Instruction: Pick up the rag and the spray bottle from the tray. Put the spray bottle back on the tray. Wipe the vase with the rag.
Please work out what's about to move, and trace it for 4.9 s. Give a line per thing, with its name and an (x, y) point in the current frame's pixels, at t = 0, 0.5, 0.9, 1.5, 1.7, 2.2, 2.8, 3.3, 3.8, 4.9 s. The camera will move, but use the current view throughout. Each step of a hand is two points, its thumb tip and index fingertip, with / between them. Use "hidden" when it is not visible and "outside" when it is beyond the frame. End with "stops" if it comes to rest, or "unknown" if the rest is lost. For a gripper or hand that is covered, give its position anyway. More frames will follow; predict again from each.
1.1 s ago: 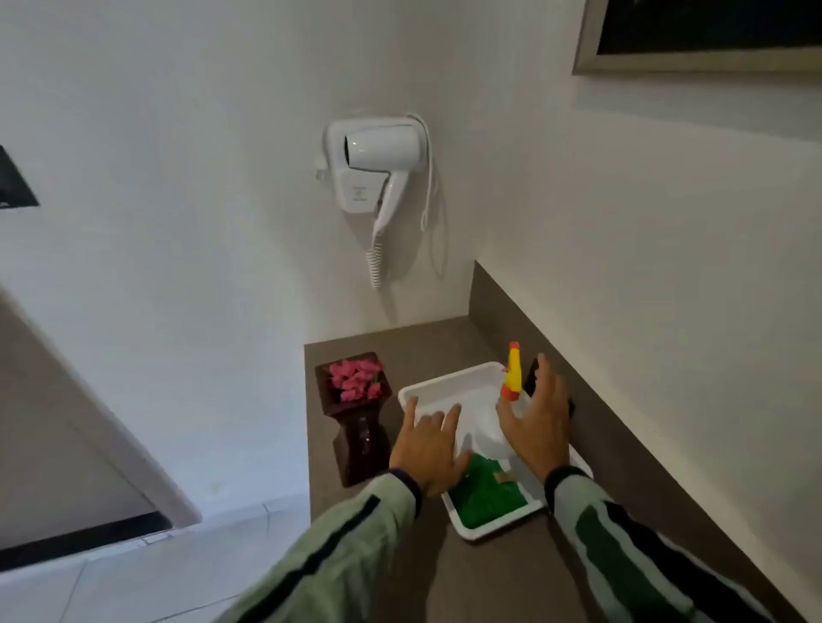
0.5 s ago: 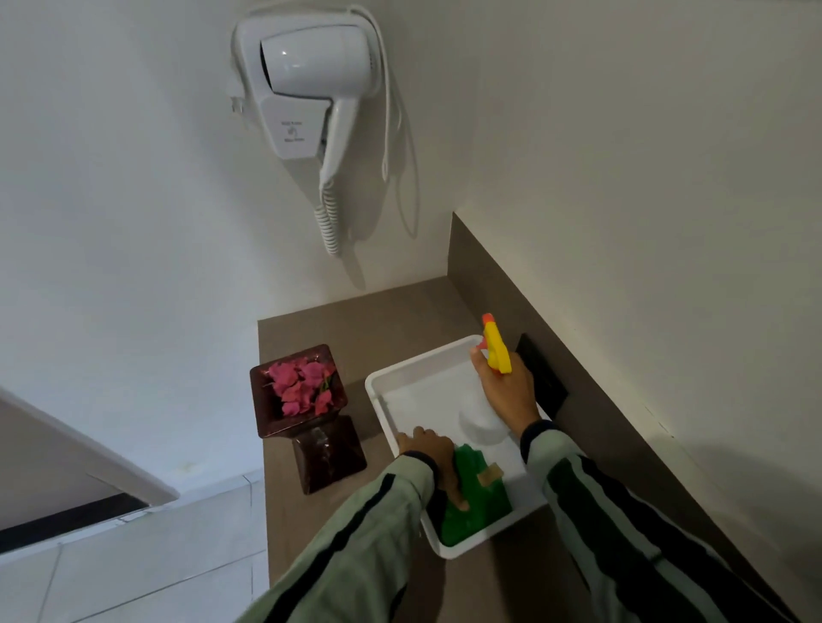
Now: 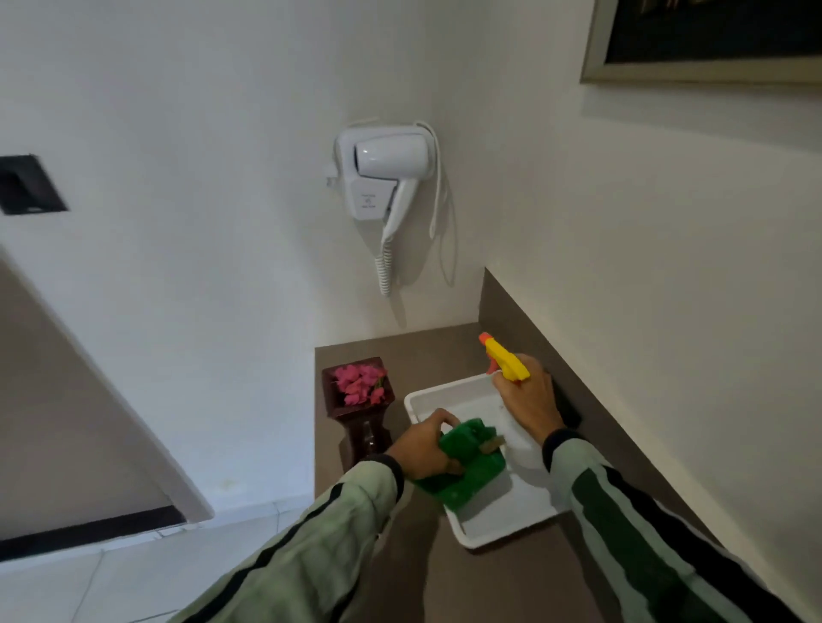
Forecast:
green rag: (465, 465) (287, 529) (249, 520) (315, 532) (328, 530) (372, 493) (394, 431) (354, 438) (396, 458) (374, 450)
white spray bottle with yellow trigger head: (511, 392) (455, 455) (475, 445) (507, 417) stops
left hand: (461, 472)/(454, 432) (292, 517)/(287, 504) (250, 505)/(246, 488) (306, 520)/(304, 501) (317, 520)/(315, 499) (338, 475)/(331, 448) (354, 407)/(333, 357) (354, 409)/(342, 371) (351, 411)/(338, 357) (349, 408)/(341, 357)
right hand: (495, 368)/(482, 370) (430, 437)/(443, 456) (456, 420)/(466, 447) (500, 396)/(517, 400) (487, 420)/(506, 419) (377, 511)/(374, 473) (379, 445)/(424, 422) (328, 455)/(373, 431) (381, 477)/(424, 451) (343, 467)/(381, 455)

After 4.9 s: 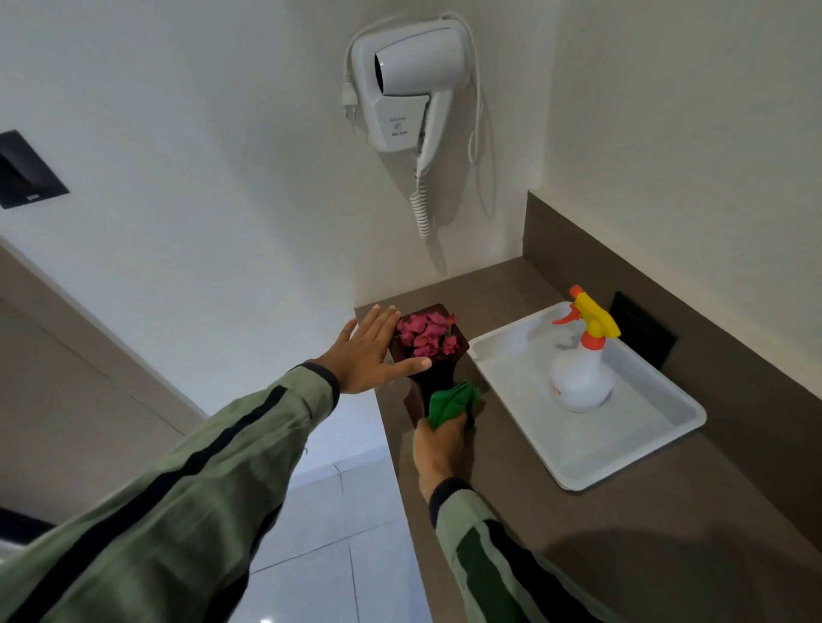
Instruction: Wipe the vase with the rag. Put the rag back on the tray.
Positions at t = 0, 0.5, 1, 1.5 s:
green rag: (452, 403) (448, 440) (576, 411) (580, 433)
left hand: (425, 362)/(399, 310) (392, 383)/(349, 350) (562, 415)/(513, 385) (580, 444)/(557, 436)
right hand: (422, 425)/(458, 407) (458, 442)/(448, 413) (592, 401)/(607, 383) (597, 425)/(602, 422)

